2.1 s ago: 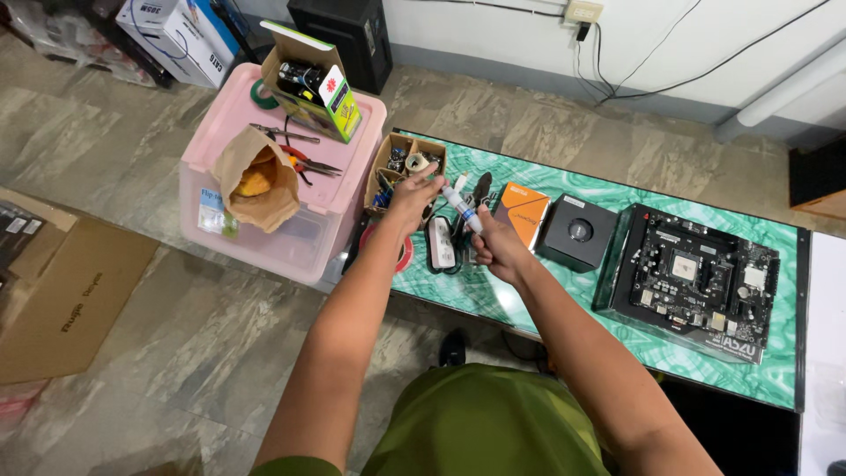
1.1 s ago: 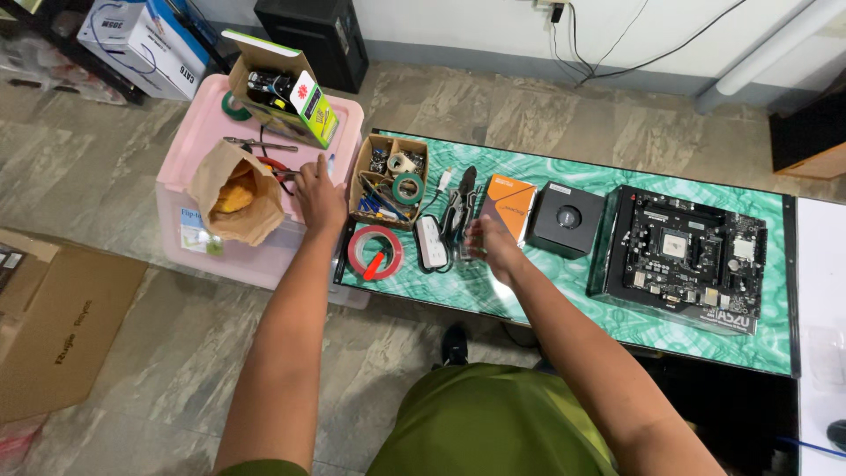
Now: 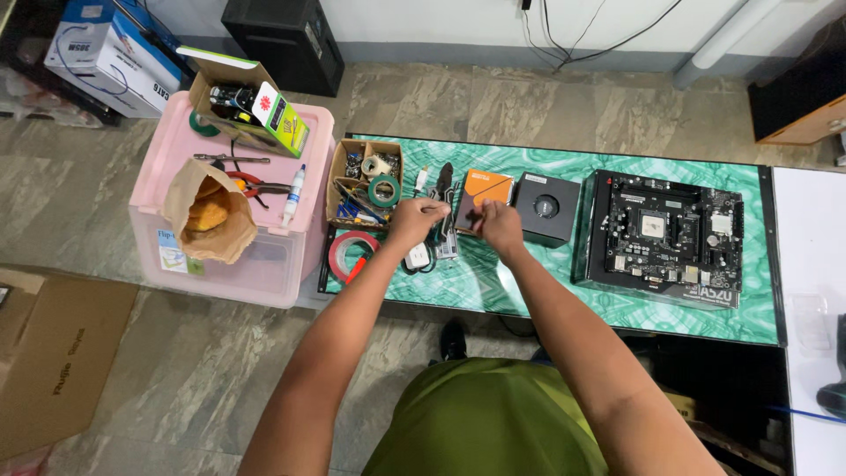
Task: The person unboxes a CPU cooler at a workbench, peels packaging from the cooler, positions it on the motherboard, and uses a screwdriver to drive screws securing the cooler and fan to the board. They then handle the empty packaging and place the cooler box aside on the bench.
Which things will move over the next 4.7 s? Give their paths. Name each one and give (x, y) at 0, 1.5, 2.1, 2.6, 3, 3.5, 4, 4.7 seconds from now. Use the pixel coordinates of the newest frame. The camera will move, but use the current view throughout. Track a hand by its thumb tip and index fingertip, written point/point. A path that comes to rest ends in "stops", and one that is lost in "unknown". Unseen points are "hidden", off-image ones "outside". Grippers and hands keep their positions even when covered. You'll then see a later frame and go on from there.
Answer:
black cardboard CPU cooler box: (545, 209) (700, 262) outside outside outside (803, 329) (744, 358) (833, 429)
left hand: (450, 207)/(447, 207) (661, 284)/(671, 250) outside/(824, 195) outside/(844, 194) (792, 246)/(772, 232) (729, 315)/(718, 314) (675, 339)/(669, 336) (757, 367)/(731, 369)
right hand: (483, 191)/(473, 210) (683, 302)/(671, 261) outside outside outside (807, 306)/(799, 316) (760, 345)/(757, 347) (828, 384)/(820, 391)

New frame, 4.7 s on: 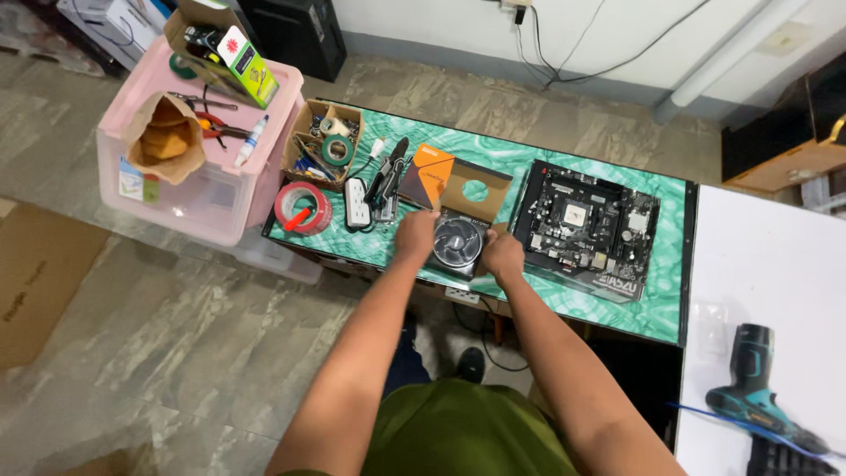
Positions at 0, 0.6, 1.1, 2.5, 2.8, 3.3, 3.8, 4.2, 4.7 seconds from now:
black cardboard CPU cooler box: (460, 238) (453, 171) (280, 171) stops
left hand: (442, 207)/(436, 217) (429, 162)/(418, 151) (235, 126)/(220, 89) outside outside outside outside outside outside
right hand: (488, 222)/(497, 239) (470, 168)/(492, 179) (231, 103)/(242, 64) outside outside outside outside outside outside

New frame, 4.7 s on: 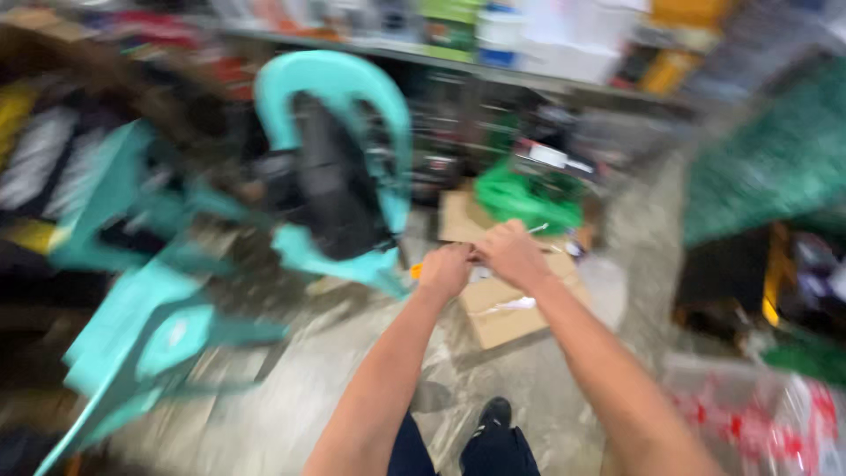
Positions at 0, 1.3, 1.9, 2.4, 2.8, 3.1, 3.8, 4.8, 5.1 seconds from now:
orange-handled screwdriver: (456, 258) outside outside outside outside outside outside outside outside
left hand: (472, 261)/(471, 254) outside outside outside outside outside outside outside outside
right hand: (475, 255)/(485, 248) outside outside outside outside outside outside outside outside

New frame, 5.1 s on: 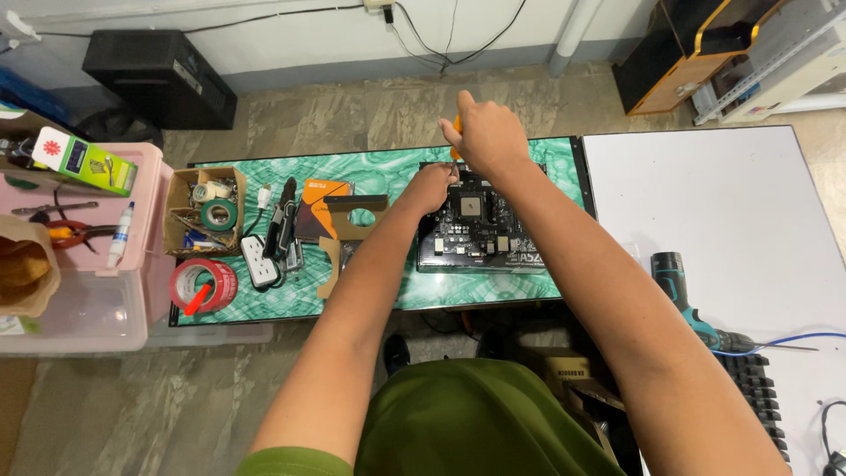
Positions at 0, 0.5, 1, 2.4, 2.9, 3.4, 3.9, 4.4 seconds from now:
orange-handled screwdriver: (455, 151) (456, 156) (456, 159) (456, 160) (462, 165) (462, 176) (458, 186) (456, 187)
left hand: (453, 177)/(453, 178) (455, 181)/(456, 181) (460, 183)/(456, 183) (460, 182)/(456, 183) (454, 197)/(455, 190) (454, 212)/(457, 207) stops
right hand: (442, 124)/(470, 117) (443, 120)/(473, 122) (450, 144)/(452, 129) (447, 155)/(454, 135) (457, 156)/(466, 144) (452, 165)/(463, 154) (440, 171)/(466, 161) (451, 179)/(451, 158)

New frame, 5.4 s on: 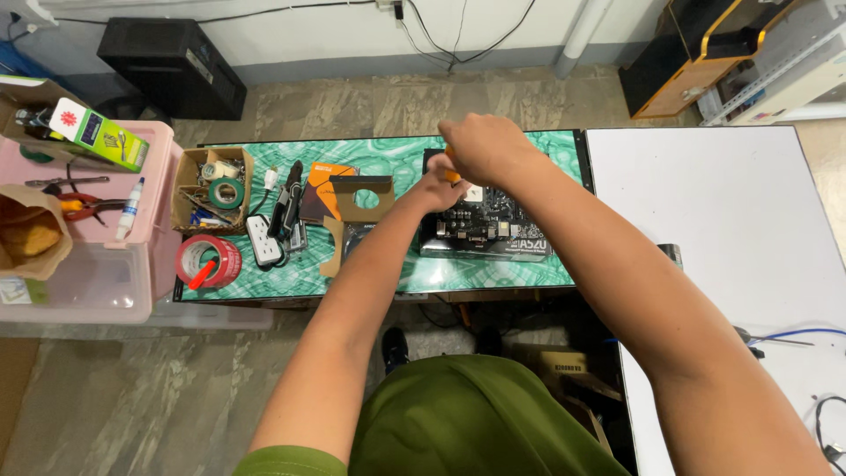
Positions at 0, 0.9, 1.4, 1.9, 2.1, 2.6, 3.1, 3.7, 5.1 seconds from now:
orange-handled screwdriver: (452, 173) (450, 165) (456, 168) (472, 155) (470, 154) (480, 151) (489, 149) (495, 143) (513, 140)
left hand: (468, 184)/(464, 187) (463, 191)/(459, 187) (460, 197)/(449, 199) (452, 204)/(453, 199) (446, 203)/(451, 197) (445, 204)/(448, 197) (439, 205)/(445, 203) (441, 205)/(445, 204) (452, 184)/(451, 180)
right hand: (443, 171)/(454, 138) (440, 172)/(440, 141) (458, 159)/(456, 145) (474, 141)/(475, 131) (472, 141)/(473, 130) (482, 136)/(485, 125) (492, 136)/(494, 124) (497, 130)/(501, 116) (515, 124)/(520, 113)

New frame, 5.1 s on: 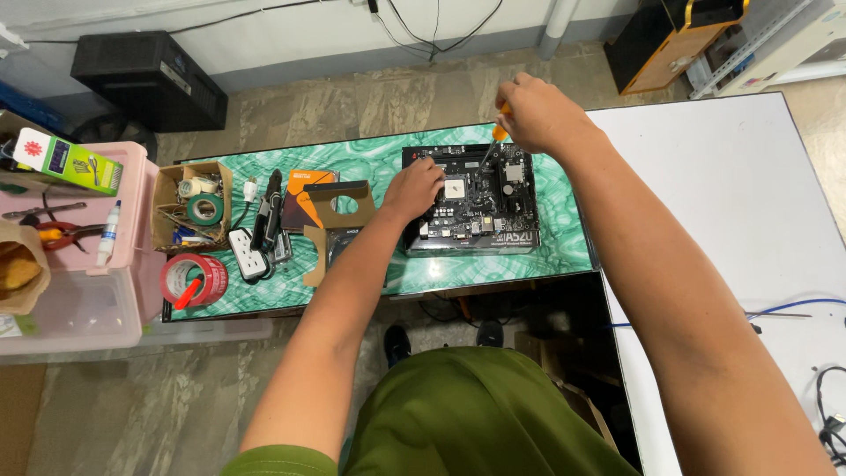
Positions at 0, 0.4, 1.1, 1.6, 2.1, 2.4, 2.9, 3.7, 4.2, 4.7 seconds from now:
orange-handled screwdriver: (498, 135) (486, 145) (482, 144) (481, 137) (495, 128) (489, 142) (488, 144) (487, 149) (486, 136) (486, 150)
left hand: (441, 183)/(440, 178) (485, 159)/(483, 159) (454, 170)/(454, 170) (746, 425)/(751, 411) (472, 114)/(446, 65) (512, 147)/(504, 137) (500, 147)/(499, 149) (495, 153)/(487, 160) (492, 160)/(486, 163) (490, 164)/(479, 172)
right hand: (499, 119)/(504, 107) (480, 129)/(493, 115) (488, 142)/(479, 122) (477, 102)/(482, 90) (496, 123)/(495, 96) (481, 130)/(489, 107) (476, 133)/(496, 108) (475, 134)/(493, 100) (483, 144)/(487, 96) (493, 136)/(493, 119)

